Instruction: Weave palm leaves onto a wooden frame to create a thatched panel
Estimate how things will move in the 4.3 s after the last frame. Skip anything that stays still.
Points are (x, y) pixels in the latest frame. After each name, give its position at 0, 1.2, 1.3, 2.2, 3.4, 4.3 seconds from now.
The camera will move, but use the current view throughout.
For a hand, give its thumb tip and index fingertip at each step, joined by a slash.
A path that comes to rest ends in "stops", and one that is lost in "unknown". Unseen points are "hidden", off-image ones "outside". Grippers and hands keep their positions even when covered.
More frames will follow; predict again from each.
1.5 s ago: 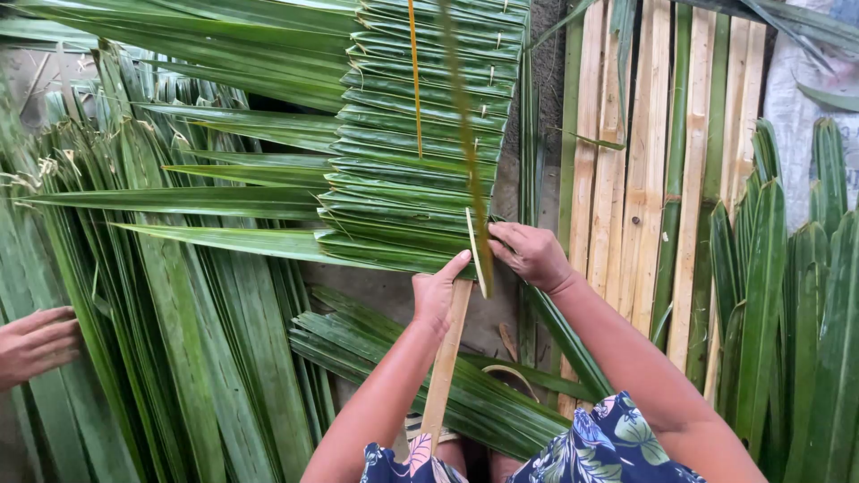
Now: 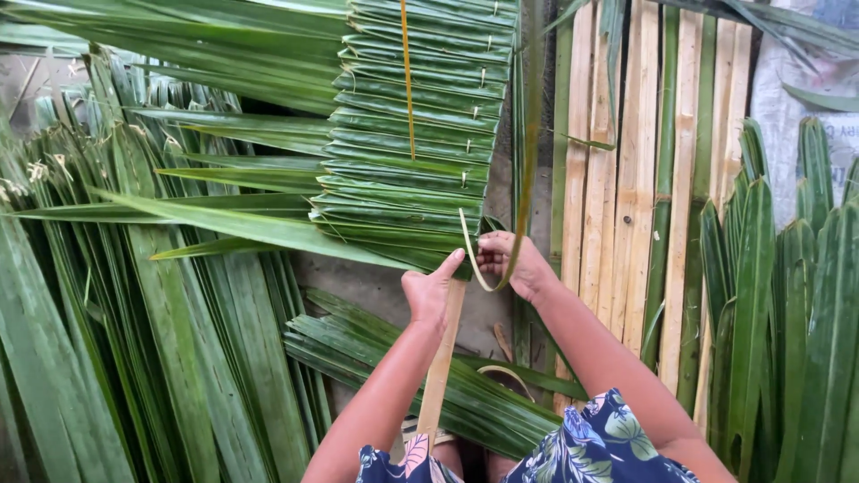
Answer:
right hand: (478, 243)/(479, 242) (471, 278)/(476, 252) (473, 276)/(475, 251) (475, 247)/(473, 235) (469, 242)/(470, 243) (468, 237)/(467, 242)

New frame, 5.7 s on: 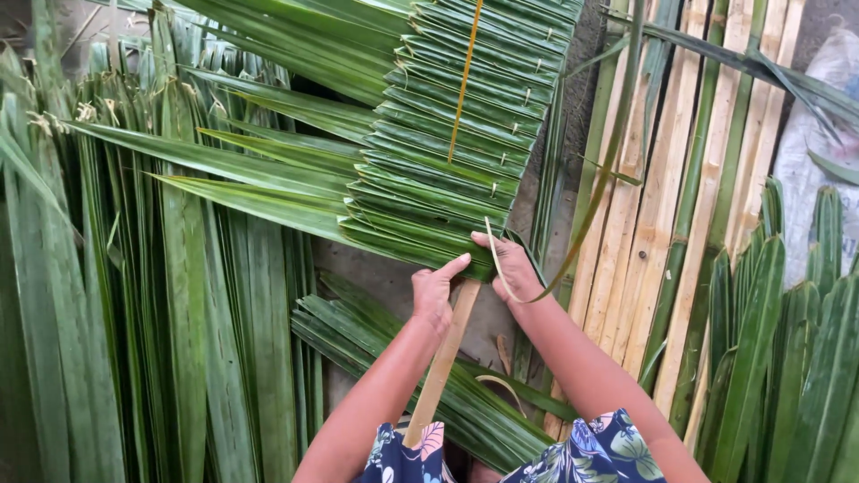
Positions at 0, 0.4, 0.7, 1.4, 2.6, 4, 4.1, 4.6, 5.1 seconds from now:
thatched palm panel on wooden slat: (454, 145) (452, 146) (442, 143) (425, 140) (421, 143) (417, 139) (418, 137) stops
thin binding strip: (603, 181) (603, 181) (603, 181) (603, 181) (509, 233) (415, 319) (419, 318) (418, 312) (395, 330)
left hand: (473, 258)/(460, 260) (463, 236)/(448, 242) (448, 245)/(434, 251) (454, 241)/(444, 239) (438, 241)/(418, 253) (448, 229)/(431, 239) (451, 230)/(433, 236) stops
right hand: (470, 236)/(476, 237) (519, 218)/(495, 226) (508, 188)/(494, 199) (458, 230)/(465, 228) (466, 238)/(466, 231) (449, 223)/(453, 221) stops

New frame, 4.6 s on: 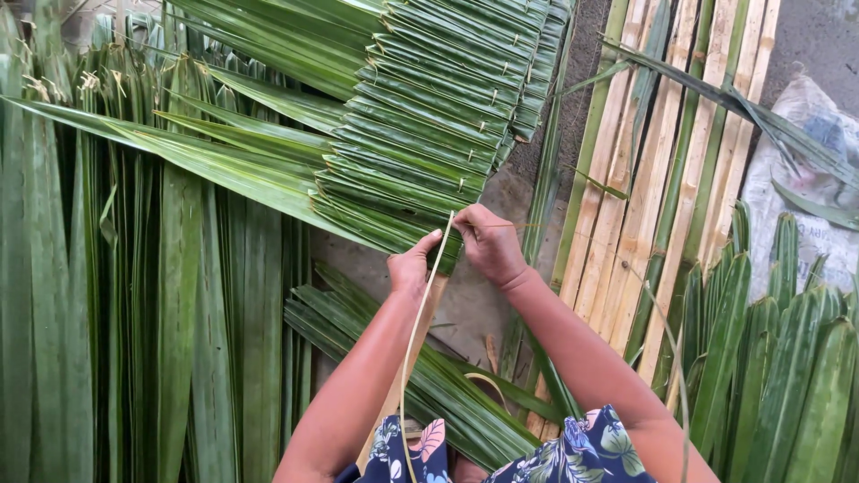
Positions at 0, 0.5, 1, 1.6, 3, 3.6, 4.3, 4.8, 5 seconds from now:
thatched palm panel on wooden slat: (427, 134) (429, 133) (414, 127) (421, 131) (428, 135) (428, 118) (435, 93) (439, 101) (438, 102)
thin binding strip: (423, 302) (394, 320) (328, 370) (330, 340) (405, 298) (479, 292) (473, 375) (487, 245) (498, 252)
left hand: (446, 231)/(432, 236) (449, 229)/(437, 234) (429, 222)/(415, 235) (439, 212)/(409, 243) (434, 223)/(421, 250) (439, 234)/(422, 253) (420, 233)/(416, 250) (415, 228)/(404, 240) (414, 228)/(407, 245)
right hand: (451, 223)/(457, 224) (446, 222)/(454, 222) (472, 228)/(469, 219) (444, 258)/(444, 262) (443, 251)/(441, 250) (441, 267)/(433, 274) (856, 24)/outside (392, 204)/(389, 196) (383, 219)/(385, 212)

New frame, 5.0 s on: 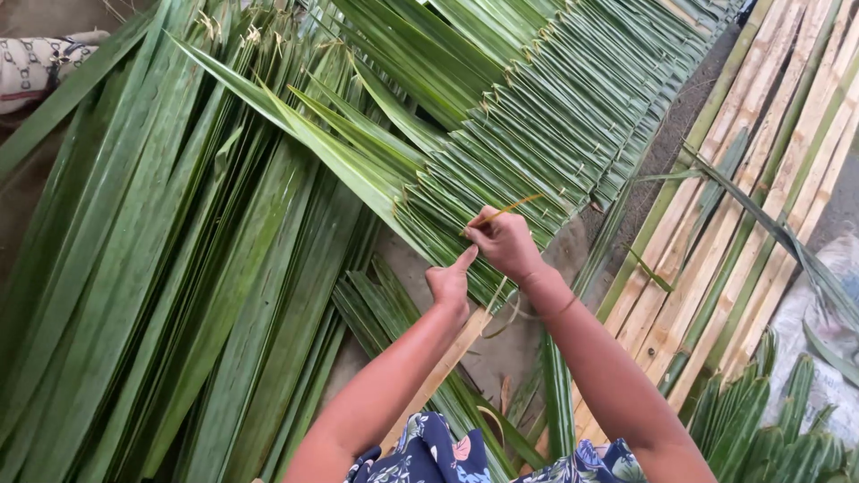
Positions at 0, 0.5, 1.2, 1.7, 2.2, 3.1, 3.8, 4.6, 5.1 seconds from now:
thatched palm panel on wooden slat: (537, 150) (535, 151) (530, 152) (527, 157) (528, 155) (515, 176) (513, 181) (516, 178) (519, 170)
thin binding strip: (570, 298) (583, 297) (536, 307) (551, 289) (560, 299) (524, 250) (596, 222) (596, 244) (556, 167)
left hand: (476, 251)/(460, 265) (470, 251)/(447, 273) (469, 253)/(451, 275) (469, 254)/(453, 274) (479, 253)/(454, 268) (504, 275)/(480, 269) (493, 272)/(474, 291) (490, 271)/(474, 283) (488, 263)/(461, 290)
right hand: (462, 234)/(466, 229) (465, 231)/(469, 227) (454, 229)/(461, 226) (457, 226)/(464, 223) (458, 235)/(462, 230) (496, 307)/(487, 303) (481, 303)/(462, 336) (468, 308)/(464, 355) (427, 347)/(444, 354)

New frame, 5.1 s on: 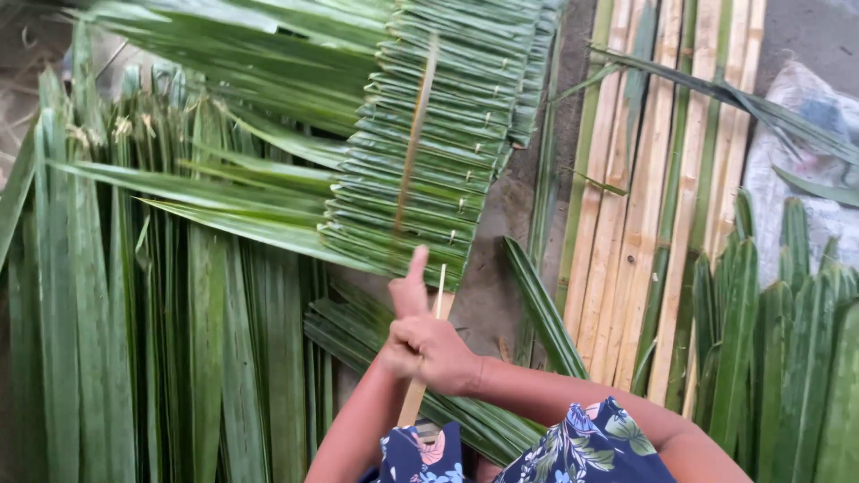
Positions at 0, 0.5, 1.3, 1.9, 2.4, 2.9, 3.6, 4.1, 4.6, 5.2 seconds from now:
thatched palm panel on wooden slat: (427, 145) (407, 116) (442, 129) stops
thin binding strip: (415, 141) (499, 150) stops
dark green palm leaf: (548, 319) (546, 311) (556, 334) (592, 413) (568, 394) (548, 373) (544, 370) (536, 368) (501, 297) (501, 281)
green palm leaf: hidden hidden hidden (692, 364) (749, 369) (566, 347) (557, 350) (551, 355) (492, 268) (491, 256)
left hand: (430, 246)/(423, 279) (405, 244)/(450, 273) (431, 239)/(435, 253) (552, 338)/(550, 332) (567, 356)/(554, 348) (543, 334)/(538, 325) (539, 330)/(530, 322) (530, 330)/(521, 325) (402, 257)/(391, 259) (403, 244)/(395, 247)
right hand: (382, 354)/(403, 353) (540, 350)/(537, 338) (555, 371)/(582, 353) (659, 374)/(662, 369) (735, 369)/(761, 365) (581, 380)/(578, 365) (557, 376)/(564, 366) (548, 375)/(554, 366) (486, 287)/(494, 282) (479, 269)/(478, 258)

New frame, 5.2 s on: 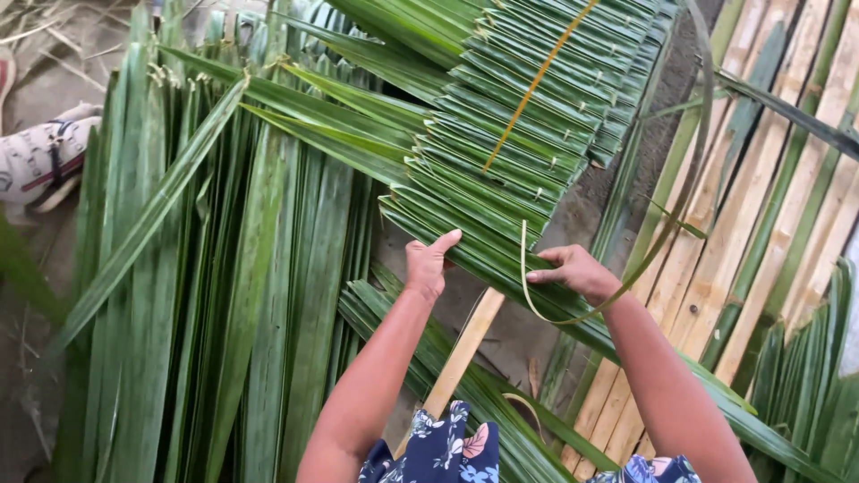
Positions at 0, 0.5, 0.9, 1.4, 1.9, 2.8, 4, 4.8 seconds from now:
thatched palm panel on wooden slat: (517, 127) (517, 127) (517, 127) (517, 127) (517, 127) (517, 127) (517, 127) (519, 146)
dark green palm leaf: (544, 298) (552, 298) (552, 297) (549, 297) (549, 303) (583, 326) (575, 307) (413, 227)
green palm leaf: (537, 268) (537, 267) (537, 267) (534, 267) (531, 267) (547, 277) (564, 282) (422, 211)
left hand: (447, 236)/(438, 237) (460, 241)/(452, 244) (462, 243)/(457, 247) (497, 243)/(487, 243) (492, 238)/(479, 237) (489, 246)/(477, 247) (494, 241)/(483, 244) (373, 196)/(347, 190)
right hand: (524, 281)/(525, 269) (526, 279)/(526, 267) (521, 282)/(523, 271) (520, 280)/(521, 269) (516, 280)/(518, 270) (523, 281)/(532, 269) (497, 252)/(503, 255) (512, 250)/(517, 246)

